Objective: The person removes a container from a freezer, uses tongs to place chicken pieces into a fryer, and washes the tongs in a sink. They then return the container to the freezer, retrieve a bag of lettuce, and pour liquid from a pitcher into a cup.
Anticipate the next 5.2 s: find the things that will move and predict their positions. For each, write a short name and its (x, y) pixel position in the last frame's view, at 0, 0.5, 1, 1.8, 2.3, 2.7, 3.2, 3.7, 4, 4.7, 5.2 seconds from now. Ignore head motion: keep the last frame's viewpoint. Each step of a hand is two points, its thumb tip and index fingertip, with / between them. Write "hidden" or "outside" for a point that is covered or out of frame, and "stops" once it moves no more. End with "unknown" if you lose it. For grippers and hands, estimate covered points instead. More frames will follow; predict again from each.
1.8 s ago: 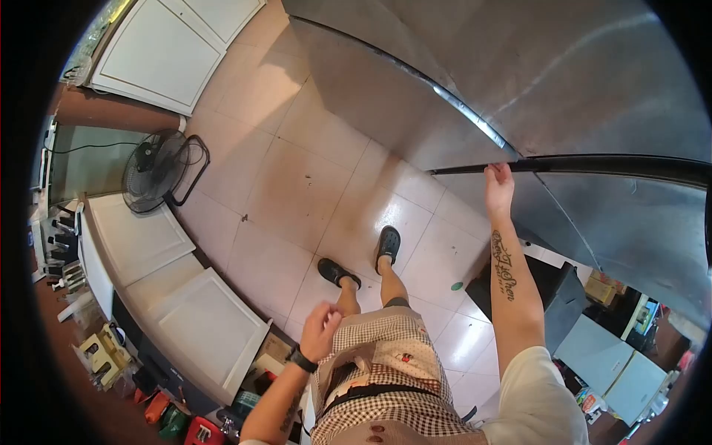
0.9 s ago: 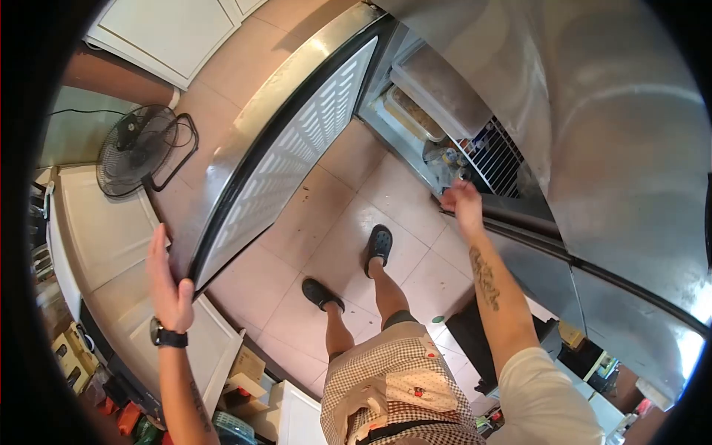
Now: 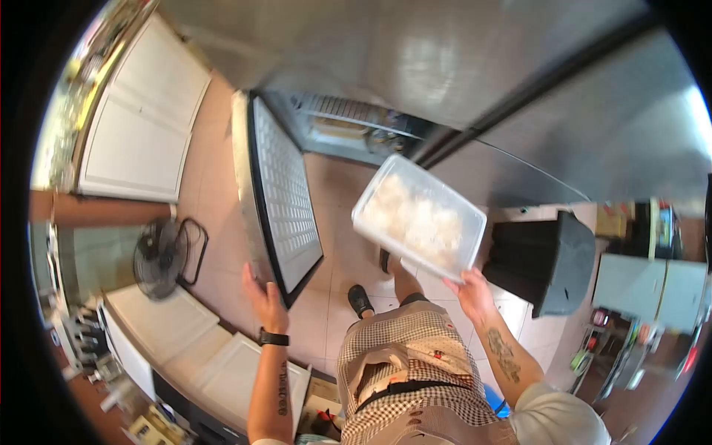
stainless steel freezer door: (278, 195) (581, 268) hidden hidden hidden hidden hidden hidden hidden hidden hidden
clear plastic container of chicken: (417, 220) (557, 383) (581, 401) (594, 425) (593, 433) (585, 435) stops
translucent plastic lid: (419, 216) (558, 381) (580, 400) (593, 425) (592, 433) (584, 435) stops
left hand: (270, 281)/(247, 264) (528, 363)/(528, 353) (588, 382)/(590, 378) (601, 416)/(601, 414) (597, 429)/(598, 426) (588, 433)/(587, 431) (583, 435)/(583, 433) (584, 436)/(582, 437) (586, 436)/(582, 441) (593, 429)/(588, 435) (591, 427)/(587, 431)
right hand: (463, 274)/(463, 265) (544, 424)/(549, 420) (560, 425)/(560, 426) (581, 434)/(580, 435) (586, 439)/(585, 441) (580, 438)/(579, 439) (577, 438)/(575, 440) outside outside (578, 440)/(577, 439) (587, 434)/(584, 437)

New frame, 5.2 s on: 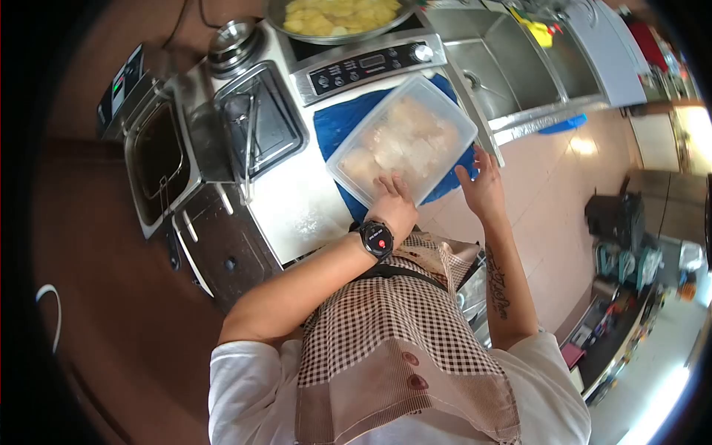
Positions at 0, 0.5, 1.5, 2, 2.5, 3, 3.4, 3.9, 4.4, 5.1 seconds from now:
clear plastic container of chicken: (403, 148) (401, 145) (403, 144) (402, 141) (385, 165) (386, 156) (393, 146) stops
translucent plastic lid: (403, 146) (400, 142) (404, 141) (401, 137) (394, 113) (375, 78) (352, 74) stops
metal tongs: hidden hidden hidden hidden hidden hidden hidden (501, 293) (487, 253) (443, 154)
left hand: (402, 213)/(401, 184) (405, 215)/(411, 182) (384, 233)/(374, 210) (378, 227)/(374, 208) (383, 221)/(369, 217) (353, 195)/(342, 196) (330, 207)/(330, 194) (371, 208)/(374, 199) (378, 231)/(380, 227) (367, 234)/(364, 230)
right hand: (460, 168)/(477, 148) (431, 212)/(440, 188) (382, 234)/(371, 201) (371, 230)/(359, 197) (358, 190)/(335, 160) (304, 96)/(301, 93) (440, 247)/(436, 240) (493, 300)/(494, 297) (514, 316)/(515, 318) (481, 173)/(482, 175)

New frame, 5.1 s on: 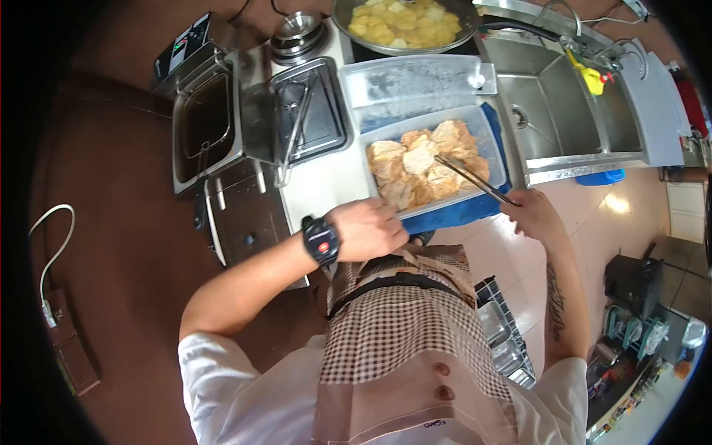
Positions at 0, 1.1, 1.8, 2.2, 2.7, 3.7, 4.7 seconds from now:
translucent plastic lid: (416, 85) (416, 85) (416, 85) (416, 85) (416, 85) (436, 147) (428, 165)
metal tongs: (476, 181) (269, 83) (201, 105) (369, 138) (512, 227) (536, 115) (482, 99)
raw chicken piece: (418, 157) (231, 91) (183, 143) hidden hidden hidden hidden
left hand: (386, 240)/(385, 235) (296, 263)/(291, 259) (285, 288)/(280, 283) (303, 202)/(300, 198) (236, 30)/(231, 29) (365, 192)/(365, 182) (363, 151)/(359, 150)
right hand: (508, 207)/(509, 209) (320, 92)/(327, 94) (215, 100)/(224, 87) (399, 186)/(397, 182) (510, 249)/(506, 242) (531, 128)/(525, 136) (490, 134)/(492, 134)

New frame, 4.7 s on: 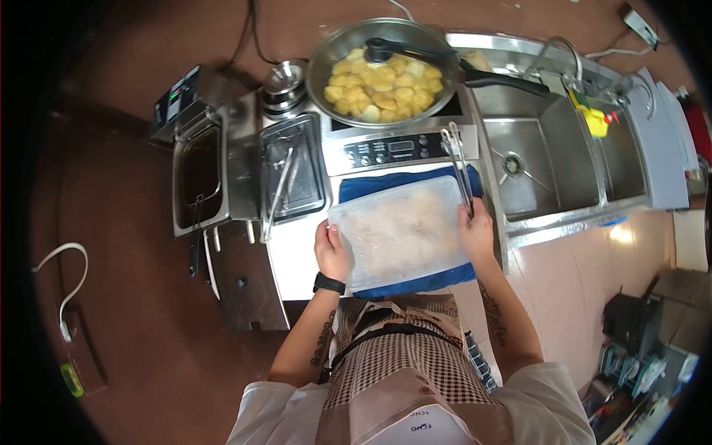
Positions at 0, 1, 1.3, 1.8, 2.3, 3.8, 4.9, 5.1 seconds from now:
clear plastic container of chicken: (403, 236) (403, 232) (403, 232) (403, 232) (411, 237) (625, 235) (495, 263) (452, 260)
translucent plastic lid: (402, 233) (402, 228) (402, 228) (402, 228) (410, 230) (626, 233) (494, 263) (449, 260)
metal tongs: (458, 169) hidden hidden (506, 229) (522, 398) (648, 296) (559, 135) (579, 148)
right hand: (462, 208)/(467, 205) (467, 217)/(475, 206) (469, 225)/(476, 217) (502, 269)/(501, 261) (493, 409)/(494, 403) (640, 308)/(638, 309) (567, 142)/(568, 146) (583, 155)/(583, 160)

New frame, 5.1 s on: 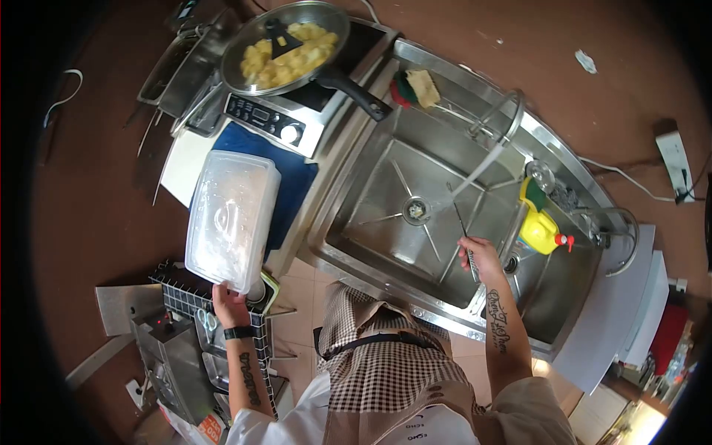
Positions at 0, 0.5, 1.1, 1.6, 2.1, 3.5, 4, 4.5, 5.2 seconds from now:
clear plastic container of chicken: (235, 221) (249, 215) stops
translucent plastic lid: (230, 219) (244, 213) stops
metal tongs: (464, 231) (478, 234) (471, 223) (475, 229) (450, 193) (440, 218) (446, 208) (438, 210) (433, 205)
pale green scouring pad: (513, 162) (513, 162) (513, 162) (513, 162) (513, 162) (448, 208) (440, 211) (438, 224) (447, 198)
left hand: (218, 285)/(223, 279) (234, 275)/(237, 272) (470, 208)/(467, 210) (470, 181)/(473, 185) (444, 203)/(445, 208) (434, 247)/(433, 262) (436, 236)/(430, 254) (429, 242)/(422, 242) (416, 238)/(412, 231)
right hand: (462, 241)/(460, 247) (479, 245)/(472, 250) (472, 233)/(467, 242) (473, 235)/(469, 246) (499, 177)/(515, 160) (453, 195)/(445, 198) (449, 203)/(436, 206) (457, 225)/(446, 221) (454, 186)/(445, 189)

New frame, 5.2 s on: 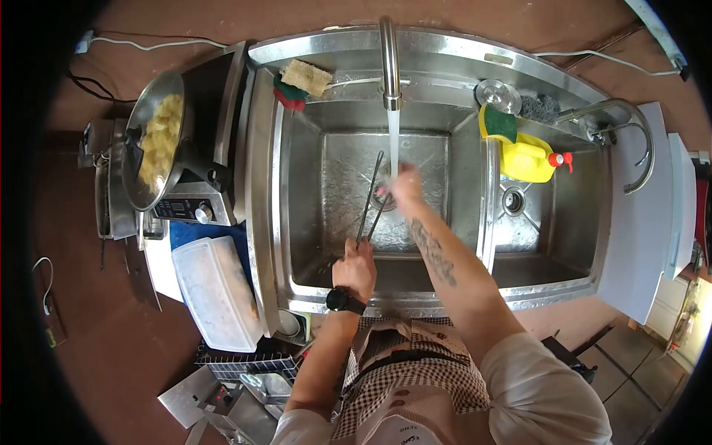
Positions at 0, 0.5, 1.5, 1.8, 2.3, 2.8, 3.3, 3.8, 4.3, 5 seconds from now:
clear plastic container of chicken: (218, 294) (218, 294) (218, 294) (218, 294) (218, 294) (218, 294) (218, 294) (218, 294) (237, 356) (322, 443)
translucent plastic lid: (211, 294) (211, 294) (211, 294) (211, 294) (211, 294) (211, 294) (211, 294) (214, 296) (233, 359) outside
metal tongs: (374, 202) (373, 204) (403, 178) (433, 218) (462, 256) (465, 289) (443, 127) (455, 112) (459, 143) (400, 177)
pale green scouring pad: (394, 179) (406, 163) (449, 96) (449, 96) (449, 96) (449, 96) (449, 96) (449, 96) (449, 96) hidden
left hand: (369, 249)/(364, 242) (368, 250)/(364, 247) (375, 187)/(381, 182) (400, 130)/(404, 134) (400, 94)/(402, 93) (392, 138)/(397, 129) (239, 358)/(236, 355) (230, 340)/(233, 328) (258, 403)/(256, 387) outside
right hand: (394, 163)/(387, 171) (406, 147)/(399, 155) (383, 172)/(397, 179) (415, 215)/(427, 221) (457, 237)/(456, 243) (451, 309)/(450, 324) (479, 155)/(503, 151) (494, 134)/(510, 130) (494, 156)/(502, 147) (429, 185)/(435, 181)

